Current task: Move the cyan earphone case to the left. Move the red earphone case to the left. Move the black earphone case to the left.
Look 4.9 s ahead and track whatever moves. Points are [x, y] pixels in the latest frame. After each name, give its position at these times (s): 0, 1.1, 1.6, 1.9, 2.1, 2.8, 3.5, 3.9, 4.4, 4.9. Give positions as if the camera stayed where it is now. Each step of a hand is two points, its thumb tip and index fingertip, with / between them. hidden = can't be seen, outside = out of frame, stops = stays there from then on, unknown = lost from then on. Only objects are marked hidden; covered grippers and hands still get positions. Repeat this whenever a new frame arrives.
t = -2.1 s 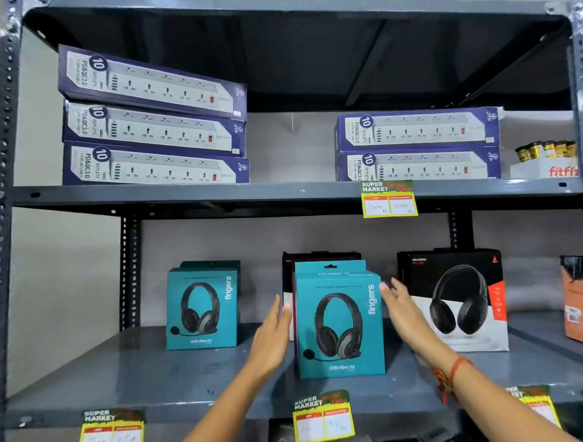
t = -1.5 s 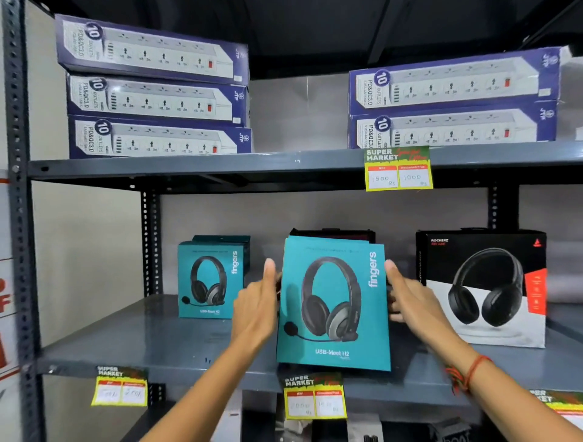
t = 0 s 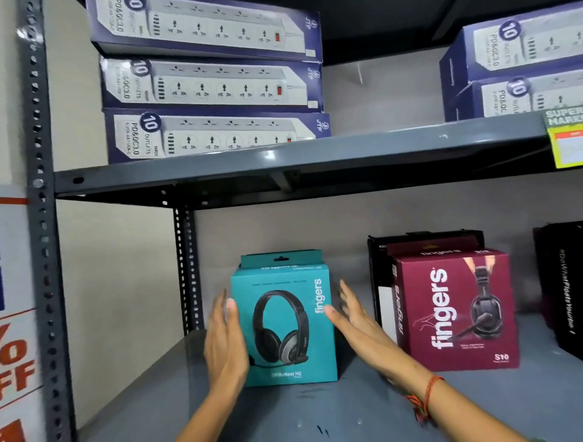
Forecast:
cyan Fingers headset box: [283, 324] [227, 301] stops
maroon Fingers S10 headset box: [457, 310] [453, 309] [330, 339] [313, 346] [312, 338] stops
black and white Rockerz headphone box: [563, 287] [563, 287] [563, 287] [563, 287] [563, 287] [563, 287] outside [513, 291] [458, 297] [474, 297]
left hand: [235, 294]/[227, 282] [391, 263]/[394, 298] [266, 327]/[280, 308] [249, 329]/[250, 311] [328, 305]/[282, 263] outside/[549, 259] outside/[544, 274] [447, 256]/[427, 262] [388, 267]/[382, 273] [403, 235]/[361, 213]
right hand: [326, 302]/[342, 272] [520, 254]/[494, 282] [380, 313]/[381, 304] [365, 321]/[362, 299] [416, 301]/[417, 271] outside outside outside [525, 273]/[499, 276] [513, 253]/[498, 216]

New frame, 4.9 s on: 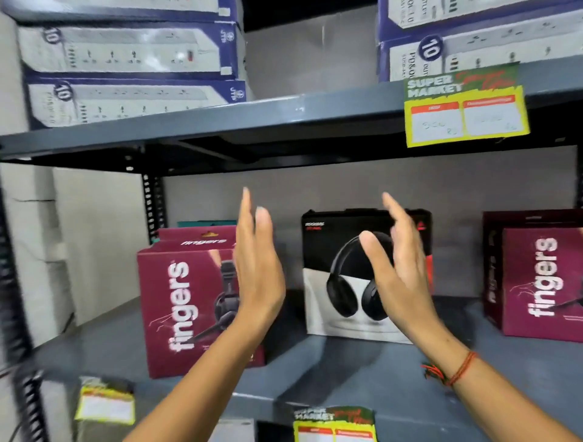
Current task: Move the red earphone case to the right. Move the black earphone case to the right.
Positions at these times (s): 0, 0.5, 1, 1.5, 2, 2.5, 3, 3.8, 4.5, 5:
maroon Fingers S10 headset box: [200, 305] [195, 311] [257, 299] [519, 266] outside outside outside outside stops
left hand: [256, 210]/[239, 187] [128, 277]/[164, 285] [167, 242]/[214, 276] [439, 237]/[439, 252] [563, 262]/[526, 259] outside/[524, 296] outside/[526, 300] outside/[456, 234] [339, 315]/[321, 282] [342, 319]/[333, 292]
right hand: [368, 235]/[383, 197] [235, 287]/[247, 270] [311, 247]/[299, 251] outside/[581, 228] outside outside outside outside [391, 300]/[394, 280] [394, 303]/[392, 288]

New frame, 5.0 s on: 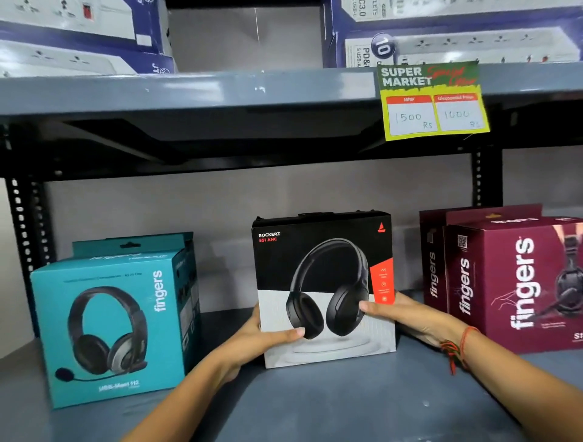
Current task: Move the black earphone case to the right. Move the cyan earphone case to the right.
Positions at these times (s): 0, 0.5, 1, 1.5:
cyan Fingers headset box: [109, 328] [109, 328] [109, 328] [149, 321]
left hand: [306, 338]/[287, 306] [284, 308]/[245, 268] [110, 339]/[13, 293] [102, 369]/[115, 336]
right hand: [357, 310]/[348, 294] [363, 285]/[403, 226] [148, 333]/[201, 255] [133, 362]/[163, 313]

